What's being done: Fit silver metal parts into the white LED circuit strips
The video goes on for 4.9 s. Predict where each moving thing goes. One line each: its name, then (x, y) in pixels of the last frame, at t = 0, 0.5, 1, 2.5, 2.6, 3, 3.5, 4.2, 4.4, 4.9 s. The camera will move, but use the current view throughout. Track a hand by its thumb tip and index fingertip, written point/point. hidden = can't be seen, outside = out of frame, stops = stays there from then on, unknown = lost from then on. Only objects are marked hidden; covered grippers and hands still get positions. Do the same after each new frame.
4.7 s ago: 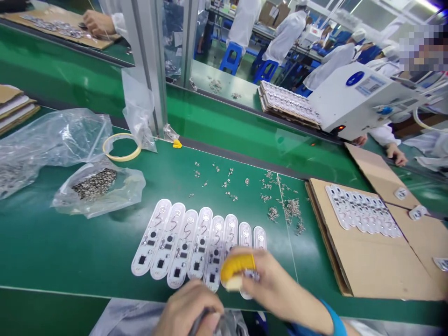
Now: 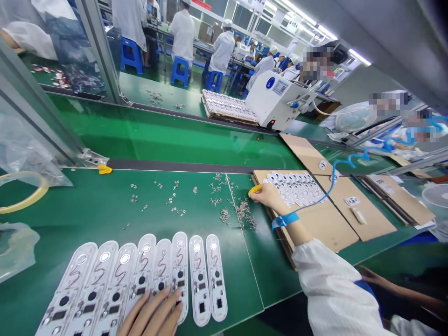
small silver metal part: hidden (201, 312) outside hidden hidden hidden hidden hidden hidden hidden
small silver metal part: hidden hidden hidden (242, 231) (243, 232) outside outside (103, 289) (106, 289) (107, 287)
right hand: (245, 189)/(251, 195) (202, 309)/(207, 310) outside (245, 231)/(248, 235) (245, 231)/(248, 235) outside/(187, 334) outside (106, 288)/(102, 295) (109, 285)/(102, 295) (112, 281)/(103, 292)

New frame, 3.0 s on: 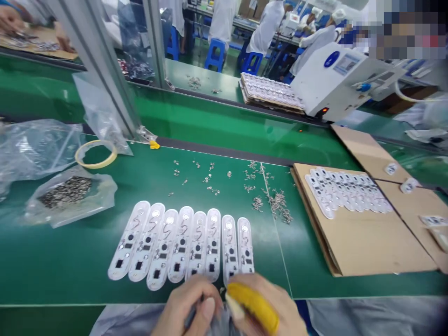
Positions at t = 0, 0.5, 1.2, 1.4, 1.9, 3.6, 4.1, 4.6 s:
small silver metal part: (223, 291) (157, 301) (155, 238) (156, 238) (157, 237) hidden hidden hidden
small silver metal part: hidden hidden hidden hidden hidden hidden (204, 255) (118, 328)
left hand: (208, 301)/(213, 311) (152, 315)/(163, 329) (151, 279)/(166, 267) stops
right hand: (233, 303)/(226, 288) (158, 289)/(154, 300) (157, 237)/(154, 241) (158, 236)/(154, 241) (160, 234)/(154, 239) (274, 188)/(272, 189) (212, 250)/(206, 248) (118, 312)/(102, 333)

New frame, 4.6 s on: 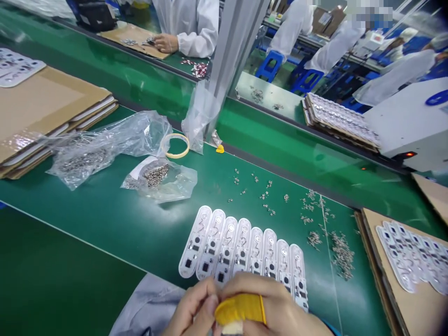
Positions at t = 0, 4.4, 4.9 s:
right hand: (223, 309)/(210, 322) (361, 216)/(363, 221) (293, 302)/(281, 301)

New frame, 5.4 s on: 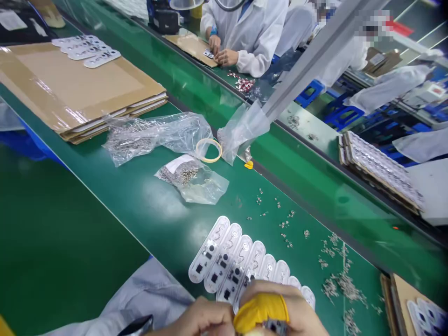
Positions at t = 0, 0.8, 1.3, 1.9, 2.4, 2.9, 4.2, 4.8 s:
small silver metal part: (234, 329) (213, 238) hidden hidden hidden hidden hidden hidden
small silver metal part: hidden hidden hidden hidden (290, 221) (247, 308) hidden hidden
left hand: (231, 323)/outside (194, 276)/(213, 274) (210, 273)/(223, 255) (219, 273)/(233, 248) (216, 274)/(228, 254) unknown
right hand: (237, 315)/(232, 312) (216, 236)/(211, 242) (243, 234)/(239, 229) (310, 252)/(304, 246) (294, 222)/(293, 224) (254, 321)/(249, 317) (223, 244)/(216, 261) (294, 244)/(290, 237)

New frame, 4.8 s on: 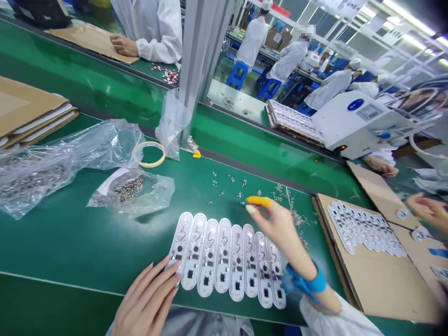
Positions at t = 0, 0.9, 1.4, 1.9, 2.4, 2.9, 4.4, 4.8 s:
small silver metal part: hidden hidden hidden (247, 211) (223, 268) (193, 300) hidden hidden
small silver metal part: hidden hidden hidden hidden hidden hidden (242, 205) (251, 207)
right hand: (246, 209)/(243, 204) (257, 213)/(257, 211) (256, 210)/(250, 208) (248, 211)/(247, 213) (240, 273)/(223, 267) (197, 302)/(191, 293) (242, 210)/(248, 208) (253, 207)/(249, 209)

